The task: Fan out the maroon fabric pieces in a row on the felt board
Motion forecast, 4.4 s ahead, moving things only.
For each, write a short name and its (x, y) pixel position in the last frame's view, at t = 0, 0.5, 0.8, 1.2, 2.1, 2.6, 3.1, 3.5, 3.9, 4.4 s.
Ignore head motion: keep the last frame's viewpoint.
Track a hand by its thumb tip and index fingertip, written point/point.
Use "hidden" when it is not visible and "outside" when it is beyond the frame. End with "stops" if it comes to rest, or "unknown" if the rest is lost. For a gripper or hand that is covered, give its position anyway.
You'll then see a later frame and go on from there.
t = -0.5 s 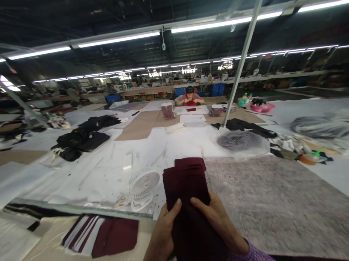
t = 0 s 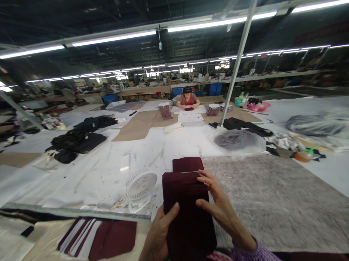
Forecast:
thick stack of maroon fabric pieces: (189, 214) (183, 214) (179, 215) (202, 195) (178, 207) (179, 207) (199, 212) (190, 205) (192, 204) (197, 211)
thin bunch of maroon fabric pieces: hidden hidden hidden (144, 224) (117, 257) hidden hidden hidden hidden hidden
left hand: (177, 202)/(174, 189) (172, 193)/(173, 185) (156, 191)/(171, 186) (144, 223)/(145, 215) (143, 213)/(156, 199) (175, 196)/(178, 186) (183, 205)/(185, 191) (184, 193)/(183, 184) (185, 191)/(183, 177) (190, 197)/(190, 182)
right hand: (197, 200)/(197, 181) (194, 200)/(189, 200) (190, 207)/(186, 205) (204, 191)/(206, 190) (181, 189)/(177, 188) (189, 199)/(186, 197) unknown

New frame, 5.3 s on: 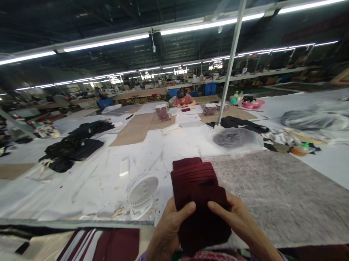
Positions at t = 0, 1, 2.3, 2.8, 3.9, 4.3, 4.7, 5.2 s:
thick stack of maroon fabric pieces: (199, 208) (200, 210) (192, 203) (199, 212) (195, 209) (192, 204) (192, 209) (198, 209)
left hand: (197, 202)/(198, 187) (193, 199)/(191, 184) (187, 193)/(180, 177) (193, 200)/(194, 188) (191, 198)/(193, 189) (185, 192)/(187, 184) (168, 183)/(184, 179) (191, 200)/(188, 182)
right hand: (208, 202)/(205, 196) (213, 196)/(213, 187) (203, 194)/(199, 195) (211, 198)/(211, 187) (208, 195)/(208, 183) (200, 194)/(195, 187) (199, 197)/(195, 191) (202, 198)/(201, 190)

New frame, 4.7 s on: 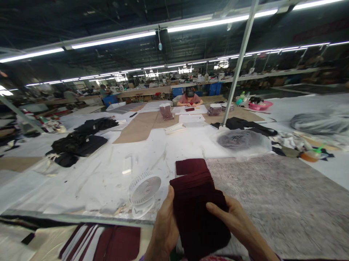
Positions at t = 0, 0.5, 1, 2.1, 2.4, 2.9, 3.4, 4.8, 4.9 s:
thick stack of maroon fabric pieces: (199, 215) (205, 215) (206, 217) (208, 219) (211, 223) (211, 221) (208, 219) (204, 216) (204, 216)
left hand: (174, 186)/(191, 182) (198, 205)/(194, 186) (199, 204)/(197, 189) (203, 209)/(198, 190) (205, 212)/(203, 194) (182, 190)/(194, 184) (179, 189)/(193, 184) (171, 187)/(183, 180) (171, 187)/(183, 180)
right hand: (207, 203)/(201, 195) (210, 204)/(208, 194) (211, 204)/(206, 196) (215, 207)/(211, 194) (217, 208)/(214, 190) (214, 203)/(207, 193) (211, 201)/(205, 191) (207, 202)/(200, 192) (207, 202)/(200, 192)

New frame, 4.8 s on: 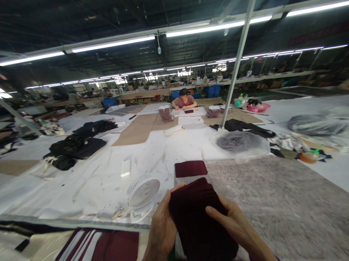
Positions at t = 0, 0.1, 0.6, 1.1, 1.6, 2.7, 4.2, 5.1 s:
thick stack of maroon fabric pieces: (202, 220) (202, 220) (204, 219) (203, 211) (221, 182) (204, 167) (200, 168) (206, 168)
left hand: (169, 190)/(181, 183) (169, 190)/(181, 183) (189, 213)/(182, 182) (194, 199)/(183, 179) (170, 194)/(167, 189) (169, 196)/(166, 187) stops
right hand: (205, 205)/(198, 195) (206, 205)/(198, 195) (207, 203)/(200, 193) (210, 193)/(205, 188) (219, 171)/(221, 175) (197, 161)/(198, 162) (196, 161)/(196, 158) (210, 161)/(211, 159)

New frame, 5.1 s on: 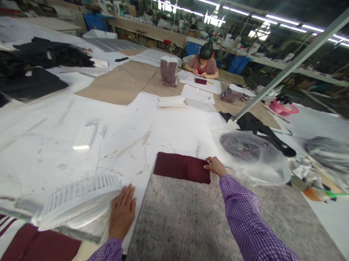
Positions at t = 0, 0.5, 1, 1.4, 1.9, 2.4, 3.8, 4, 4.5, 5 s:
right hand: (205, 164)/(207, 161) (206, 166)/(209, 165) (206, 166)/(209, 167) (206, 165)/(209, 166) (207, 166)/(209, 164) (207, 167)/(209, 167) (197, 161)/(197, 156) (193, 159)/(193, 156) stops

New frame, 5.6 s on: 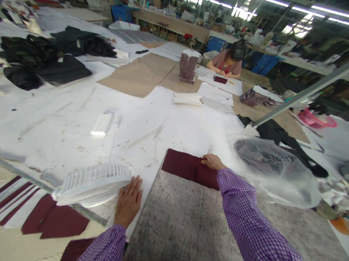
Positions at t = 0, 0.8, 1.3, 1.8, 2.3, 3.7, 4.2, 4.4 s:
right hand: (201, 160)/(203, 160) (201, 162)/(200, 162) (201, 163)/(200, 161) (202, 162)/(196, 158) (198, 161)/(197, 158) (200, 163)/(201, 161) (211, 166)/(214, 167) (211, 165)/(213, 167)

